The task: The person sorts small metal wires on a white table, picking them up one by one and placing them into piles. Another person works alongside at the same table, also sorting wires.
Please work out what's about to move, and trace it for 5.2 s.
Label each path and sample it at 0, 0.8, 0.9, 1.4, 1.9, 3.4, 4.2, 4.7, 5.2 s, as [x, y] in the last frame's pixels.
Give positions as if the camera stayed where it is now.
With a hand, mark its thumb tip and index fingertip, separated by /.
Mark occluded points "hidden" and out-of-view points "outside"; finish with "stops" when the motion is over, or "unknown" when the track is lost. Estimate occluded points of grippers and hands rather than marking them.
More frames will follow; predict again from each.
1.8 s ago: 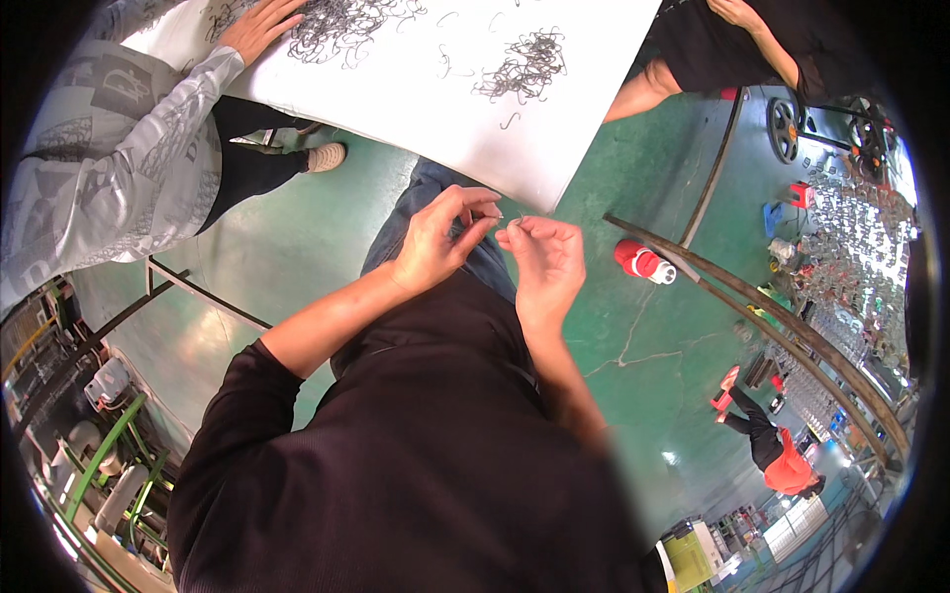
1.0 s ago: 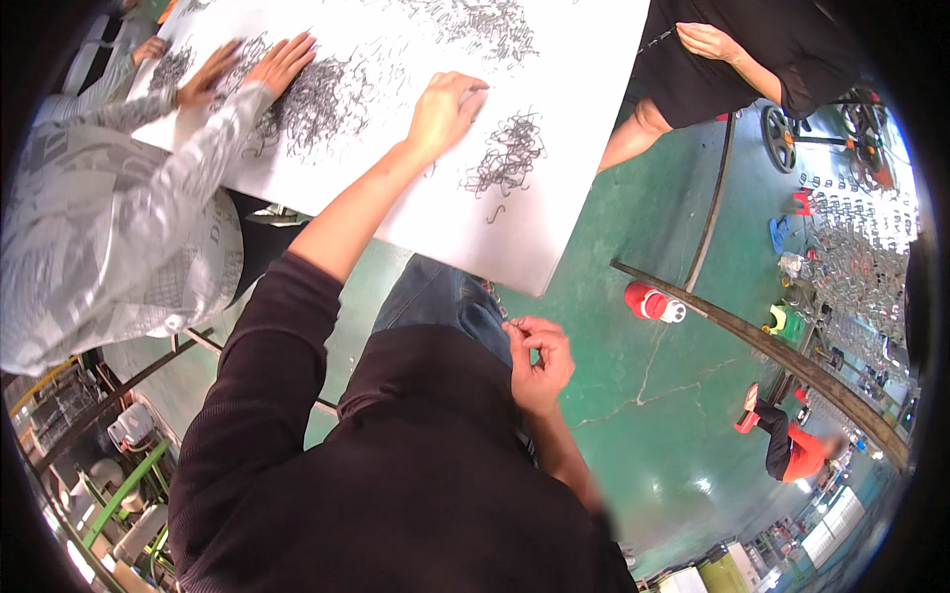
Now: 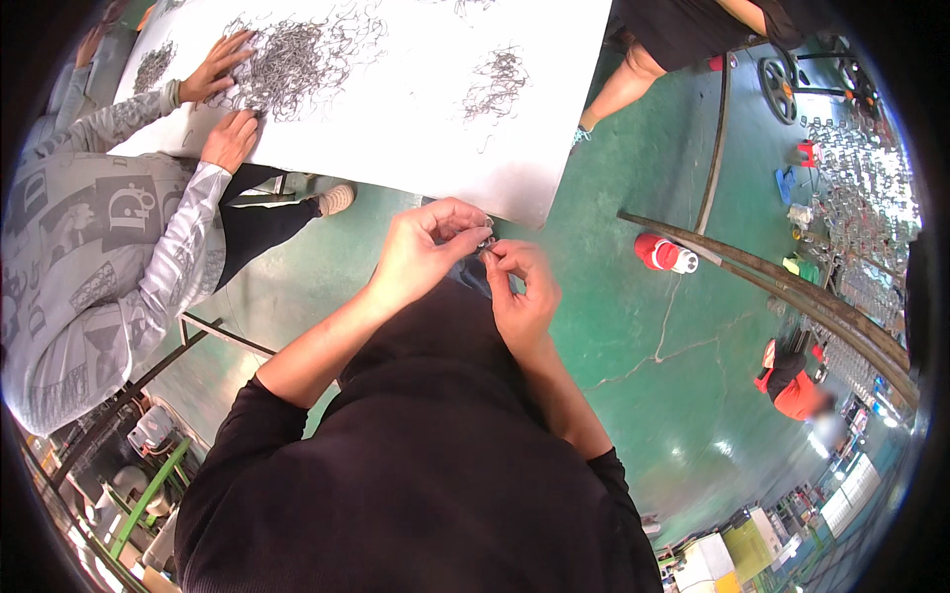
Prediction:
small S-shaped wire hook: [484, 145] [484, 145] [484, 145] [496, 154] [506, 162] [506, 163] [512, 165] [512, 165] hidden
left hand: [481, 232]/[483, 223] [469, 252]/[471, 242] [467, 252]/[469, 242] [469, 250]/[469, 240] [476, 252]/[475, 241] [484, 246]/[486, 237] [488, 238]/[487, 227] [495, 248]/[497, 237] [493, 251]/[494, 239]
right hand: [487, 255]/[504, 263] [492, 184]/[503, 157] [484, 169]/[490, 141] [495, 121]/[507, 118] [510, 146]/[523, 145] [509, 158]/[512, 151] [546, 67]/[551, 66] [538, 162]/[543, 161] [534, 106]/[542, 107]

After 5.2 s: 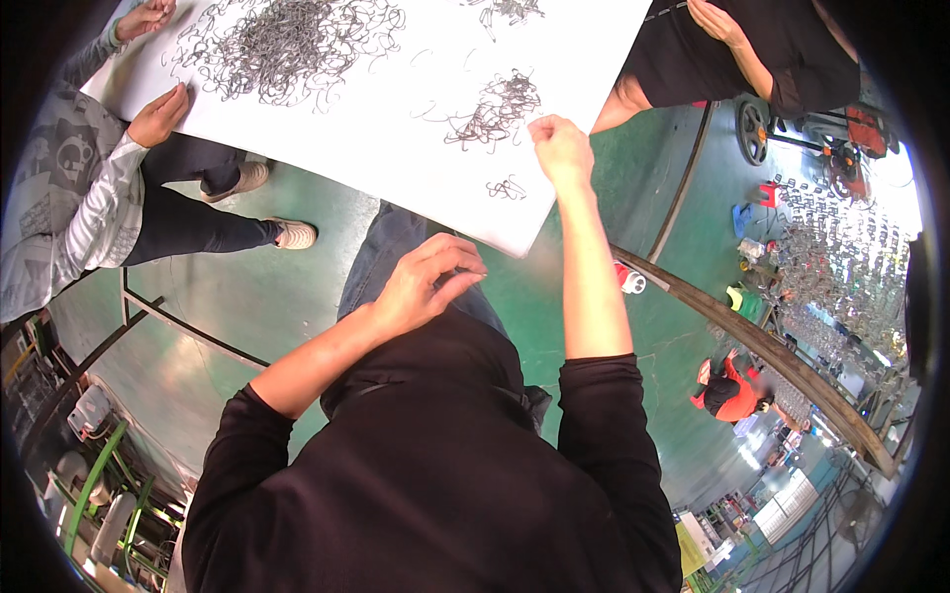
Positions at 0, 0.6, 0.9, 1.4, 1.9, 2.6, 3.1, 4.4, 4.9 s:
chain of linked metal hooks and clips: hidden hidden hidden hidden hidden hidden [464, 273] [422, 275] [396, 256]
small metal clip: hidden hidden hidden hidden hidden hidden hidden [454, 7] [457, 47]
left hand: [474, 279]/[477, 268] [472, 282]/[476, 272] [475, 281]/[477, 271] [470, 280]/[472, 268] [465, 275]/[467, 264] [457, 279]/[457, 268] [458, 277]/[458, 268] [454, 8]/[452, 3] [447, 50]/[450, 42]
right hand: [530, 129]/[536, 129] [519, 139]/[532, 139] [530, 177]/[533, 173] [508, 96]/[513, 93] [495, 124]/[495, 117] [477, 117]/[480, 114] [497, 183]/[502, 176] [432, 310]/[449, 319] [397, 281]/[406, 287]

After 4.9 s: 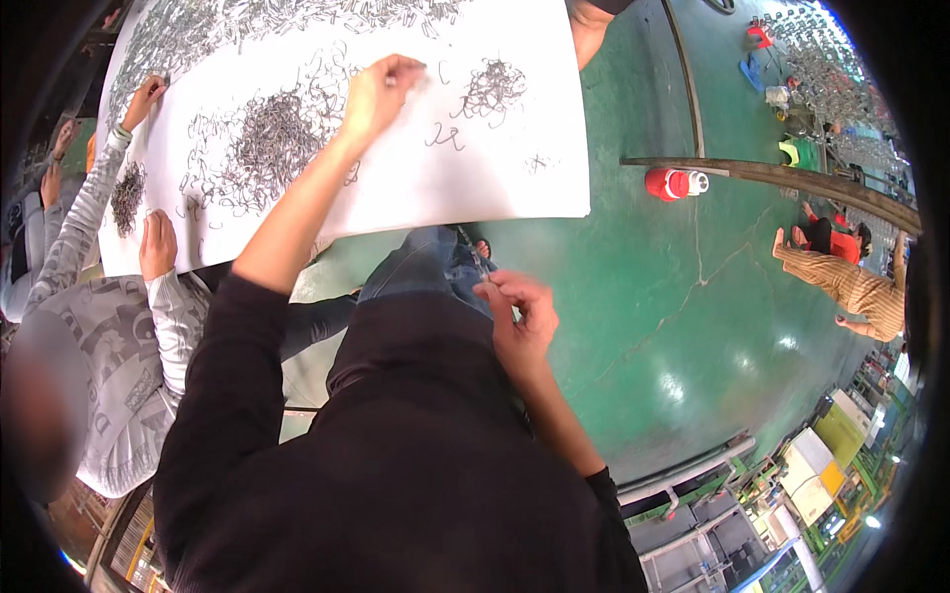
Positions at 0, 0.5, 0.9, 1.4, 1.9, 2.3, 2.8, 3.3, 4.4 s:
chain of linked metal hooks and clips: [481, 267] [474, 285] [475, 271] [471, 260] [471, 250] [484, 252] [484, 243] [486, 242] [462, 234]
thin curved wire hook: hidden hidden hidden [499, 120] [498, 212] [499, 237] hidden hidden hidden
small metal clip: [423, 70] [471, 261] hidden hidden hidden hidden hidden hidden hidden
left hand: [418, 77]/[415, 69] [464, 271]/[466, 262] [468, 275]/[467, 268] [465, 264]/[465, 255] [467, 256]/[466, 245] [477, 257]/[479, 241] [434, 62]/[434, 53] [427, 41]/[433, 31] [454, 232]/[456, 223]
right hand: [492, 286]/[502, 288] [482, 292]/[491, 292] [508, 243]/[515, 232] [504, 123]/[504, 117] [504, 220]/[524, 194] [505, 249]/[524, 240] [516, 271]/[534, 275] [497, 267]/[507, 272] [459, 244]/[465, 245]

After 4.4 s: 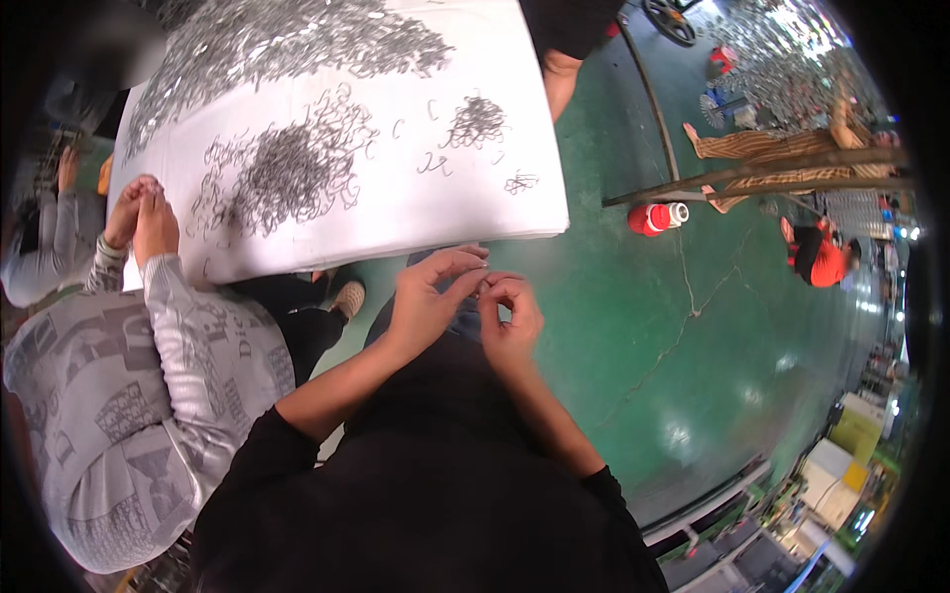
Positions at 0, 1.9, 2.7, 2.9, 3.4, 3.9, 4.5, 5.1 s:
chain of linked metal hooks and clips: [484, 279] hidden [490, 292] [497, 294] [497, 284] [505, 284] [504, 299] [504, 300]
small metal clip: hidden hidden hidden hidden hidden hidden [430, 81] [506, 275]
left hand: [477, 277]/[479, 267] [487, 312]/[485, 301] [484, 301]/[486, 290] [489, 302]/[494, 291] [476, 257]/[471, 233] [432, 90]/[431, 83] [429, 88]/[424, 80] [504, 281]/[502, 271]
right hand: [481, 290]/[488, 289] [467, 164]/[473, 158] [515, 283]/[517, 281] [513, 299]/[515, 300] [519, 303]/[524, 300] [527, 314]/[532, 309] [520, 323]/[524, 321] [504, 307]/[513, 304]

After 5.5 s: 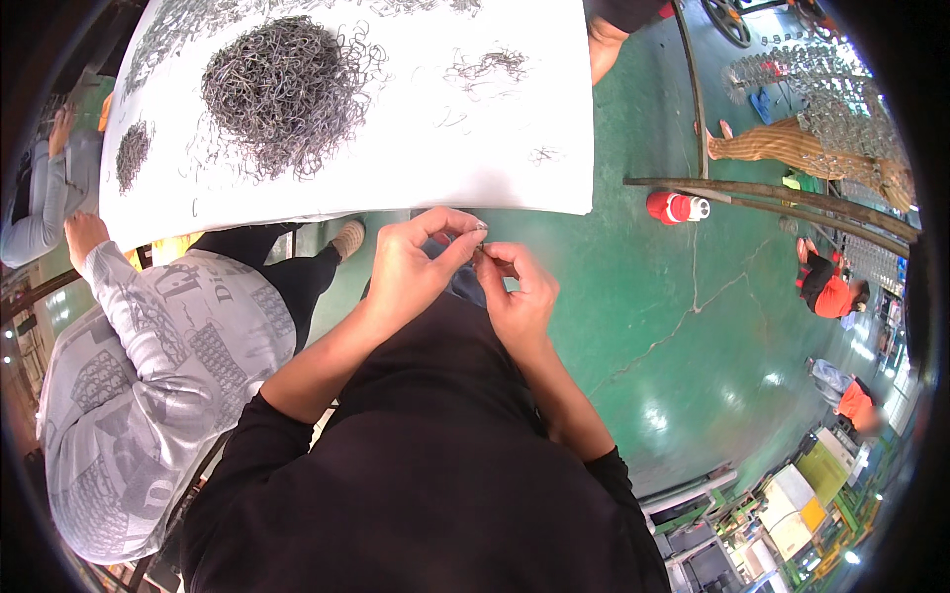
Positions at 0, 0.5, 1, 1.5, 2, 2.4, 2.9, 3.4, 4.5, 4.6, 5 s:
chain of linked metal hooks and clips: [481, 245] [481, 239] [485, 246] [475, 240] [491, 247] [496, 241] [493, 232] [500, 240] [497, 257] [500, 260] [510, 262]
thin curved wire hook: hidden hidden [501, 118] [531, 156] [510, 238] hidden hidden hidden hidden hidden hidden
small metal clip: hidden hidden hidden hidden hidden hidden [461, 27] [483, 31] hidden hidden hidden
left hand: [473, 238]/[474, 228] [472, 247]/[475, 232] [475, 251]/[480, 239] [465, 246]/[471, 235] [481, 255]/[488, 244] [482, 248]/[489, 231] [459, 34]/[460, 27] [484, 47]/[483, 38] [489, 263]/[491, 251] [491, 265]/[493, 254] [497, 269]/[500, 255]
right hand: [479, 255]/[488, 252] [520, 157]/[524, 152] [512, 107]/[514, 106] [536, 166]/[530, 164] [514, 255]/[512, 254] [508, 249]/[515, 245] [520, 267]/[524, 263] [512, 266]/[517, 264] [534, 182]/[541, 173] [531, 124]/[535, 119] [494, 70]/[495, 62]

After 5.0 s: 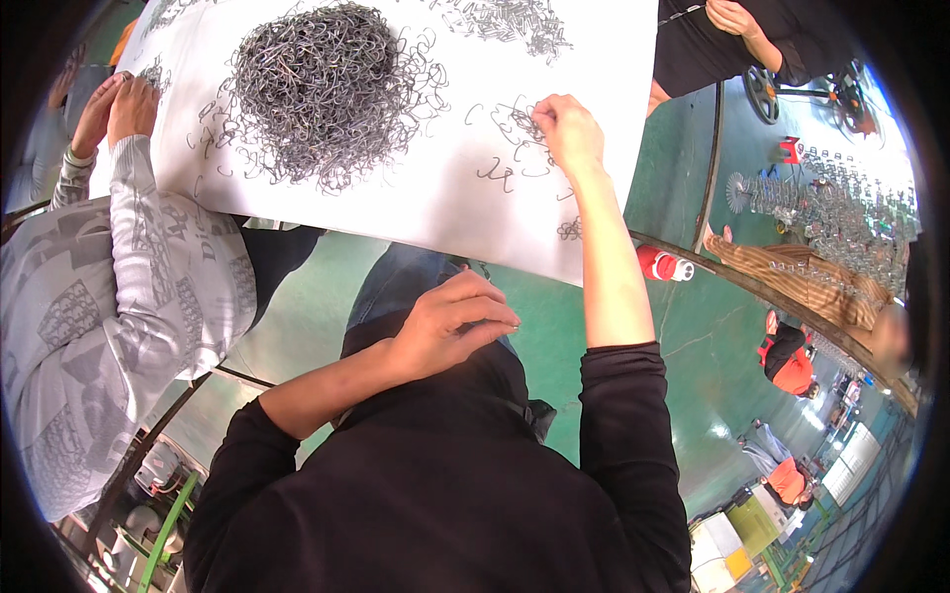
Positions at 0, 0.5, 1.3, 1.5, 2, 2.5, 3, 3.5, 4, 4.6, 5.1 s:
chain of linked metal hooks and clips: [517, 326] [521, 324] [557, 339] [569, 362] [629, 399] [546, 498] [479, 557] [431, 591] outside outside outside
thin curved wire hook: hidden [519, 151] [572, 356] [575, 372] hidden hidden hidden hidden hidden hidden hidden
left hand: [502, 328]/[511, 320] [510, 325]/[514, 315] [542, 338]/[554, 332] [553, 353]/[568, 347] [603, 386]/[624, 374] [626, 399]/[644, 403] [561, 487]/[576, 495] [424, 575]/[433, 587] [466, 581]/[469, 587] [492, 545]/[494, 549] [501, 526]/[503, 529]
right hand: [539, 118]/[542, 110] [527, 145]/[533, 145] [595, 358]/[594, 350] [597, 376]/[596, 369] [637, 438]/[639, 432] [641, 476]/[662, 470] [553, 532]/[563, 537] outside outside outside outside

